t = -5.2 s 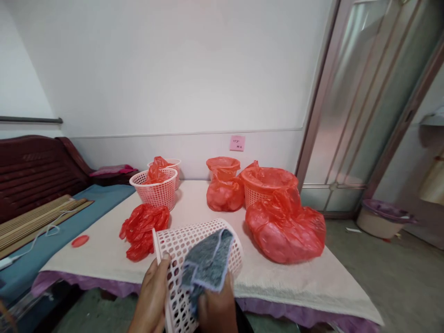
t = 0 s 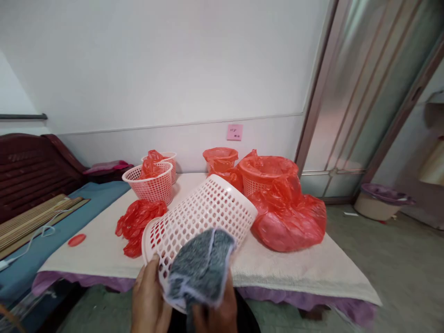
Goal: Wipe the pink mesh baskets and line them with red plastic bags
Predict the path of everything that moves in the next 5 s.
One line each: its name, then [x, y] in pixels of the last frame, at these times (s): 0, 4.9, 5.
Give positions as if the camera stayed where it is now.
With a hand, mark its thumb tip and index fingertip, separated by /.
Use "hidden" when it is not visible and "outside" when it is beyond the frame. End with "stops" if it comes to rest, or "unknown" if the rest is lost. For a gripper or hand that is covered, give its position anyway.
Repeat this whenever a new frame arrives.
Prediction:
pink mesh basket: [198, 233] [163, 256] [168, 253]
blue-gray cleaning cloth: [201, 268] [213, 294] [218, 294]
left hand: [159, 256]/[162, 250] [189, 304]/[199, 289] [191, 303]/[201, 290]
right hand: [202, 288]/[197, 273] [213, 300]/[214, 274] [220, 295]/[219, 272]

